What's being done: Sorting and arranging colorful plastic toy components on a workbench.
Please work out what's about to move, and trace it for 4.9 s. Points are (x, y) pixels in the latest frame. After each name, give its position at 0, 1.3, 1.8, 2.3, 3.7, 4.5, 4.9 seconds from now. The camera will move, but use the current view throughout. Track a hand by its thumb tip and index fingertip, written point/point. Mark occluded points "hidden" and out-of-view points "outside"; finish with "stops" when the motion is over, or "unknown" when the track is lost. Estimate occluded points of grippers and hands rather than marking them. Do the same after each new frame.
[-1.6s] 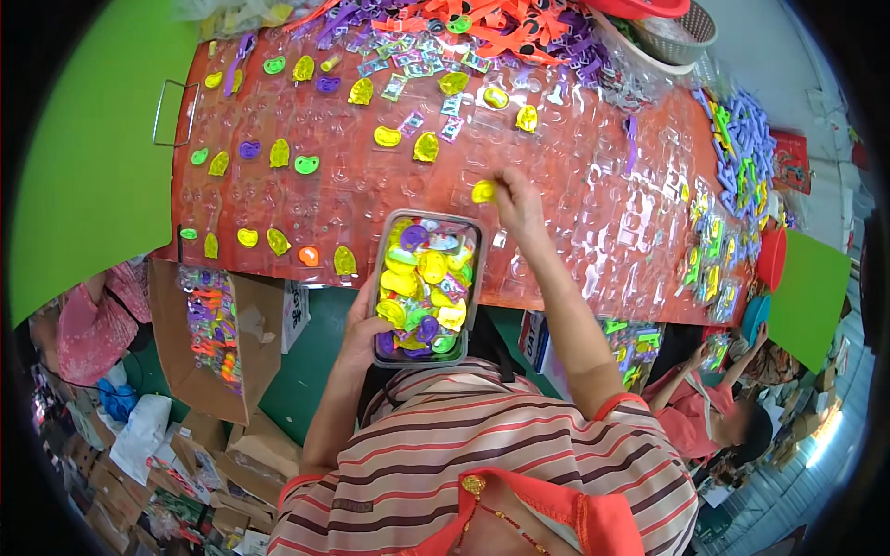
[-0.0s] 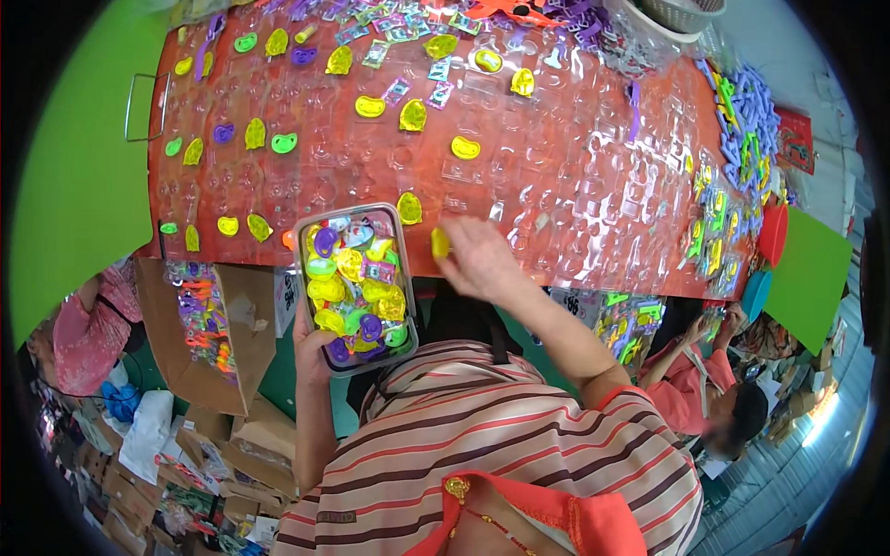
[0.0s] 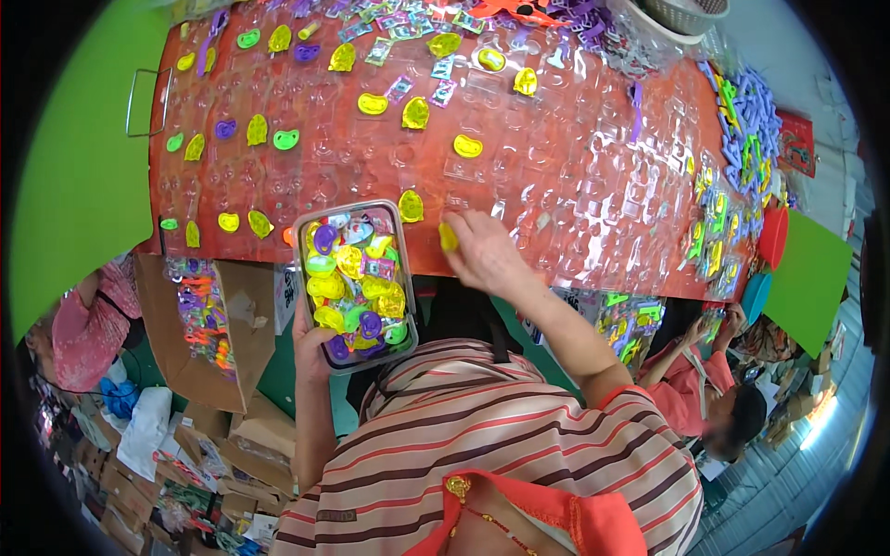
clear plastic tub of toy parts: (355, 286) (429, 276) (392, 286) (351, 290) (397, 272) (432, 242) (433, 250)
yellow oval toy piece: (448, 236) hidden (465, 219) (465, 219) (465, 219) hidden hidden
left hand: (333, 331)/(321, 277) (394, 320)/(385, 258) (366, 333)/(351, 271) (328, 343)/(311, 285) (368, 318)/(354, 256) (387, 283)/(385, 216) (398, 297)/(387, 227)
right hand: (446, 254)/(441, 221) (454, 239)/(453, 217) (400, 252)/(403, 234) (348, 298)/(341, 274) (497, 222)/(511, 224) (444, 281)/(446, 259) (439, 238)/(443, 226)

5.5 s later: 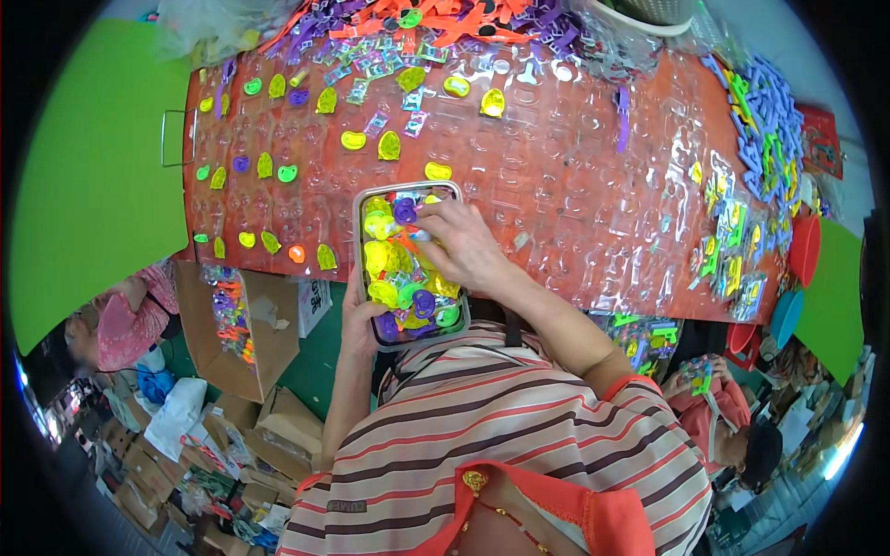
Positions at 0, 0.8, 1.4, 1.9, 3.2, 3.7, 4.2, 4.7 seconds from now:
clear plastic tub of toy parts: (410, 265) (405, 264) (406, 264) (390, 273) (447, 220) (474, 218) (453, 218) (465, 216)
left hand: (385, 308)/(372, 252) (385, 311)/(365, 258) (387, 312)/(366, 261) (375, 319)/(350, 271) (425, 271)/(398, 211) (444, 258)/(434, 198) (421, 257)/(416, 202) (428, 253)/(426, 196)
right hand: (424, 242)/(422, 224) (496, 195)/(483, 182) (492, 189)/(468, 172) (495, 202)/(485, 185) (491, 206)/(488, 187) (500, 213)/(504, 203) (558, 114)/(569, 108) (512, 170)/(511, 157)

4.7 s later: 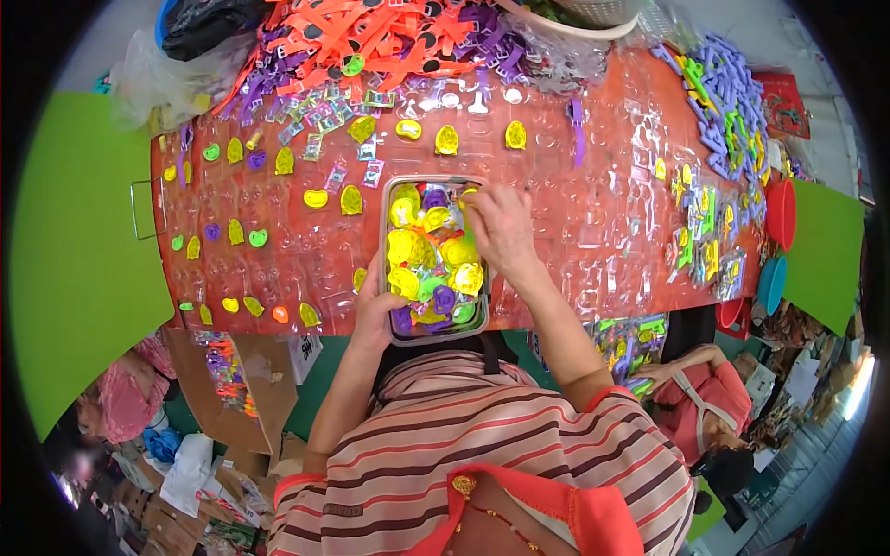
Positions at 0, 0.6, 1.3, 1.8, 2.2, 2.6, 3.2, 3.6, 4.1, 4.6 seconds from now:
clear plastic tub of toy parts: (434, 259) (455, 269) (440, 279) (416, 275) (388, 279) (390, 283) (409, 306) (433, 309) (395, 299) (397, 303)
left hand: (404, 301)/(393, 244) (419, 308)/(412, 246) (416, 323)/(402, 268) (387, 317)/(382, 264) (355, 321)/(355, 264) (354, 320)/(356, 259) (367, 338)/(374, 276) (396, 341)/(402, 283) (366, 341)/(360, 284) (366, 346)/(363, 287)
right hand: (472, 208)/(469, 196) (475, 237)/(479, 220) (453, 254)/(455, 238) (505, 225)/(518, 217) (504, 225)/(524, 210) (444, 268)/(445, 258) (403, 308)/(413, 288) (458, 312)/(462, 294) (512, 306)/(513, 295) (496, 300)/(494, 286)

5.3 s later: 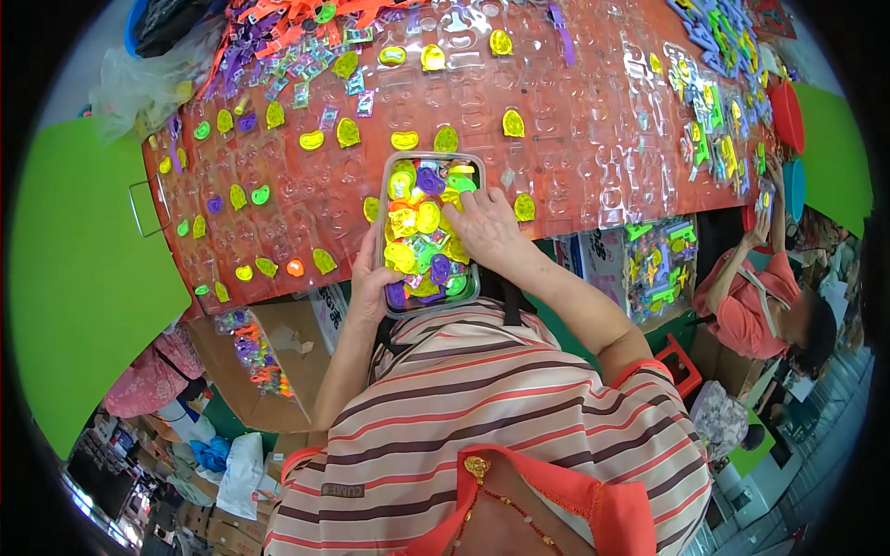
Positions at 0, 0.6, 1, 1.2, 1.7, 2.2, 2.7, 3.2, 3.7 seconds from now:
clear plastic tub of toy parts: (430, 234) (392, 228) (386, 238) (410, 238) (450, 240) (429, 246) (408, 227) (449, 187) (485, 157)
yellow oval toy piece: hidden (512, 183) (482, 208) (483, 205) (487, 206) (491, 206) (491, 206) hidden hidden
left hand: (399, 275)/(386, 217) (369, 276)/(354, 224) (372, 288)/(349, 240) (393, 290)/(369, 237) (430, 289)/(406, 234) (400, 292)/(388, 231) (388, 277)/(369, 223) (430, 235)/(403, 186) (464, 201)/(436, 149)
right hand: (463, 223)/(454, 207) (512, 191)/(508, 170) (497, 232)/(481, 218) (500, 225)/(488, 215) (451, 231)/(441, 208) (433, 232)/(437, 221) (490, 117)/(496, 118) (477, 129)/(476, 121) (455, 117)/(451, 96)

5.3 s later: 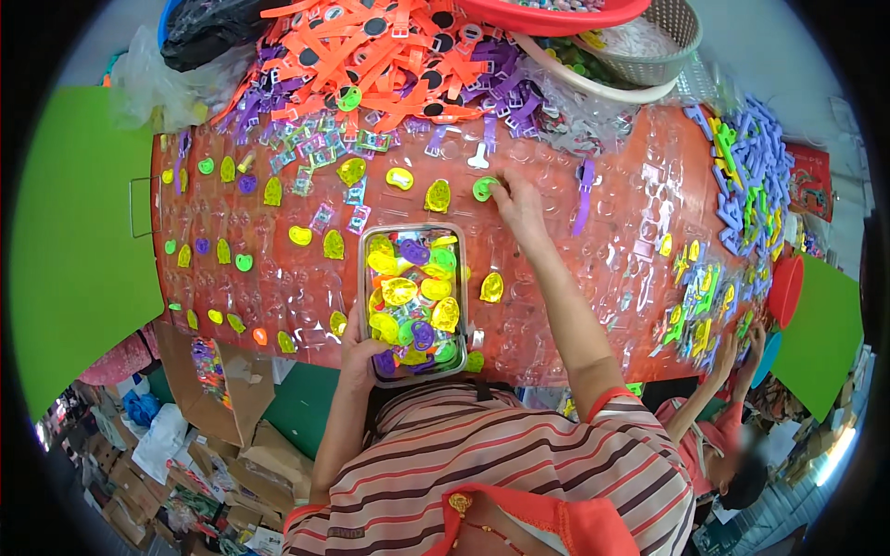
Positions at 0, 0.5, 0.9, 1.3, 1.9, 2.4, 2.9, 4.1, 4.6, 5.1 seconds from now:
clear plastic tub of toy parts: (413, 303) (416, 303) (453, 299) (455, 302) (461, 307) (441, 335) (439, 350) (476, 376) (457, 392) (419, 397)
green oval toy piece: (484, 188) (469, 177) stops
yellow oval toy piece: hidden hidden hidden hidden hidden hidden (453, 319) (520, 292) stops
left hand: (386, 347)/(373, 289) (389, 348)/(376, 289) (422, 343)/(413, 280) (424, 341)/(416, 281) (428, 345)/(422, 284) (400, 365)/(404, 302) (398, 377)/(407, 316) (449, 413)/(439, 352) (422, 423)/(422, 366) (385, 429)/(386, 373)
right hand: (489, 186)/(491, 176) (468, 201)/(460, 186) (461, 254)/(465, 240) (553, 198)/(557, 193) (505, 255)/(506, 244) (436, 295)/(448, 291) (472, 321)/(474, 312) (473, 361)/(472, 344) (449, 383)/(452, 373) (421, 397)/(424, 391)

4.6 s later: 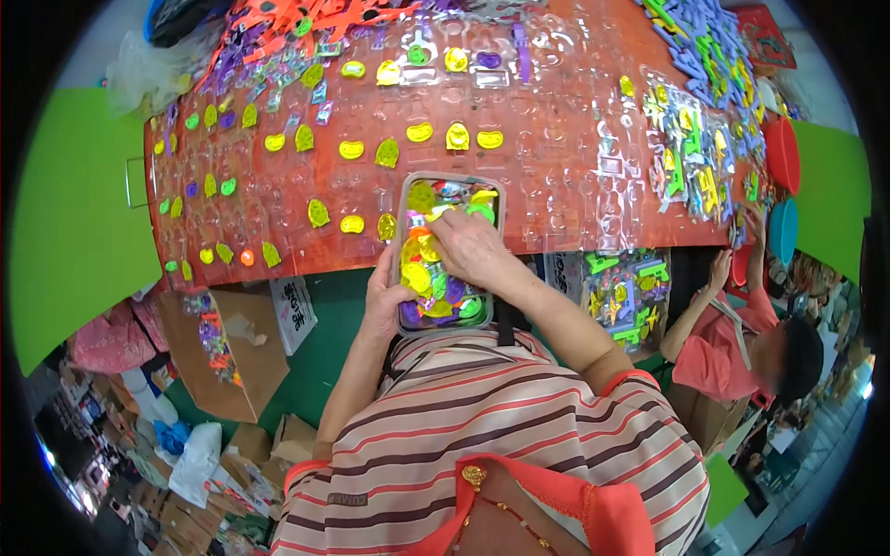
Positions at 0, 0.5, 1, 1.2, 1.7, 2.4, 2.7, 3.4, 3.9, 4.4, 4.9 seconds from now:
clear plastic tub of toy parts: (448, 254) (407, 270) (374, 268) (395, 268) (451, 266) (411, 282) (392, 282) (443, 263) (458, 254) (475, 248) (497, 240)
translucent yellow toy cover: hidden hidden (514, 248) (532, 235) (532, 233) (532, 229) (532, 229) (532, 229) (532, 229) (532, 229) hidden
yellow oval toy piece: hidden hidden hidden hidden hidden (437, 259) (493, 226) (497, 225) (500, 225) hidden hidden
green oval toy piece: hidden hidden hidden hidden hidden hidden hidden hidden (571, 216) (555, 226) (570, 222)
left hand: (413, 295)/(405, 237) (374, 312)/(369, 252) (356, 317)/(339, 263) (378, 317)/(355, 260) (429, 310)/(410, 254) (392, 327)/(374, 273) (373, 328)/(357, 275) (420, 308)/(405, 249) (435, 298)/(421, 242) (456, 293)/(436, 236) (468, 276)/(454, 221)
right hand: (436, 244)/(437, 231) (405, 259)/(408, 252) (518, 244)/(515, 236) (536, 233)/(532, 219) (505, 240)/(505, 232) (446, 263)/(444, 248) (498, 224)/(497, 214) (476, 233)/(474, 222) (572, 216)/(572, 208) (553, 224)/(548, 213) (519, 215)/(518, 206)

